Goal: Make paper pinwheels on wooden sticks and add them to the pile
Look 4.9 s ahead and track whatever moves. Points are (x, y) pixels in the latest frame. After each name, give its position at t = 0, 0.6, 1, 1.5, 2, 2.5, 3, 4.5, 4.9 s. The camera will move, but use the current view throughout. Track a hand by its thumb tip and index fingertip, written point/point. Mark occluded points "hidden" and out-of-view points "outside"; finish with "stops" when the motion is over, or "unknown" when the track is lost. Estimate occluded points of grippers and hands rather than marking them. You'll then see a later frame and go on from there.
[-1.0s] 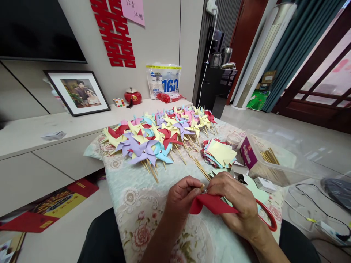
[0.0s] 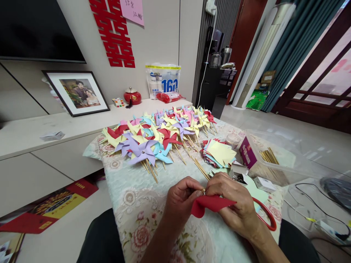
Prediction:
red paper pinwheel on wooden stick: (210, 204) (208, 197) (207, 194) (210, 199) (210, 200) (210, 200) (209, 199) (210, 199) (206, 194)
right hand: (214, 195)/(209, 202) (210, 194)/(204, 190) (210, 190)/(203, 190) (212, 191)/(206, 195) (214, 192)/(206, 196) (215, 192)/(207, 197) (214, 190)/(206, 194) (214, 192)/(206, 181) (211, 190)/(206, 176)

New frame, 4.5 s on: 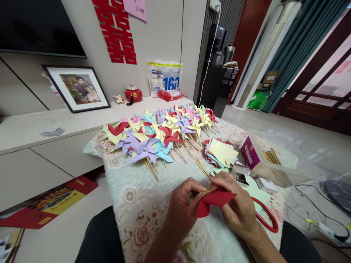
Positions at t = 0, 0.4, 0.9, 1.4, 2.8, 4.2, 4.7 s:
red paper pinwheel on wooden stick: (213, 199) (209, 194) (202, 186) (194, 183) (194, 181) (215, 154) (215, 118)
left hand: (207, 192)/(207, 196) (209, 196)/(208, 195) (207, 189)/(204, 187) (200, 183)/(192, 192) (199, 183)/(195, 184) (201, 183)/(198, 177) (206, 188)/(202, 182)
right hand: (217, 192)/(209, 181) (213, 190)/(209, 175) (207, 186)/(205, 171) (210, 185)/(200, 178) (215, 181)/(213, 174) (211, 171)/(215, 176) (213, 130)/(217, 133)

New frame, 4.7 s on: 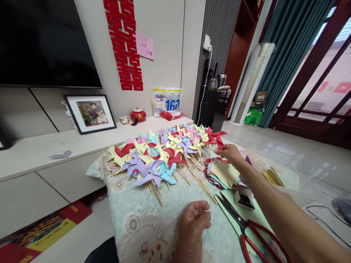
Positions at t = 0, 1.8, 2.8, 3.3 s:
red paper pinwheel on wooden stick: (214, 139) hidden (208, 154) hidden

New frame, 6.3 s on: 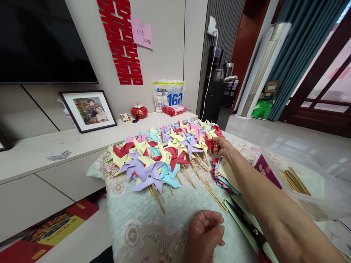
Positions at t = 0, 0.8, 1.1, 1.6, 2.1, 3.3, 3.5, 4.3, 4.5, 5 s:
pale yellow paper square: (227, 172) (227, 172) (235, 173) (233, 172) (237, 172) (197, 254) (197, 251) (195, 252) (197, 256) (196, 253)
left hand: (228, 227)/(220, 221) (225, 224)/(220, 219) (226, 225)/(219, 219) (225, 228)/(220, 222) (224, 229)/(220, 224) outside outside outside outside outside/(184, 258)
right hand: (210, 135)/(209, 137) (251, 174)/(247, 170) (254, 191)/(238, 179) (247, 183)/(240, 181) (251, 176)/(245, 175) outside outside outside/(205, 256) (214, 261)/(203, 241) (211, 253)/(201, 232)

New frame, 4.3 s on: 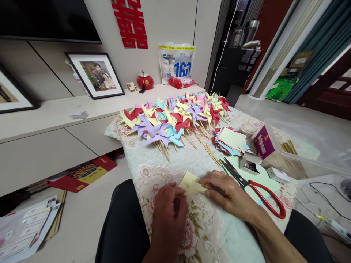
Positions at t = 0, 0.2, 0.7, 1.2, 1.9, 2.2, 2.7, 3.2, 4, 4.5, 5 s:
pale yellow paper square: (191, 184) (192, 187) (191, 186) (191, 188) (193, 188) (193, 188) (192, 188) (192, 189) (194, 182) (201, 187) (207, 190)
left hand: (180, 197)/(184, 195) (181, 195)/(183, 191) (181, 193)/(183, 187) (179, 194)/(182, 187) (181, 203)/(193, 194) (182, 208)/(194, 195) (200, 222)/(201, 200) (198, 225)/(200, 203) (190, 207)/(186, 198) (205, 190)/(203, 191) (204, 194)/(203, 197)
right hand: (206, 190)/(198, 185) (205, 189)/(198, 178) (203, 185)/(197, 175) (201, 191)/(197, 185) (202, 191)/(197, 182) (203, 191)/(196, 182) (202, 188)/(198, 180) (202, 196)/(197, 184) (203, 191)/(201, 177) (210, 191)/(202, 180) (208, 186)/(212, 187)

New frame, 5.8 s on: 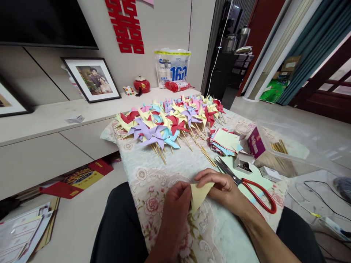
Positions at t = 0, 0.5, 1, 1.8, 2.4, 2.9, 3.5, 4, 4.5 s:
pale yellow paper square: (199, 195) (199, 197) (199, 193) (204, 200) (203, 196) (203, 181) (198, 179) (194, 179) (195, 182)
right hand: (202, 189)/(198, 190) (201, 187)/(194, 190) (204, 182)/(200, 182) (201, 191)/(205, 194) (201, 184)/(205, 188) (198, 193)/(197, 195) (198, 190)/(207, 195) (199, 188)/(205, 194) (198, 189)/(202, 192)

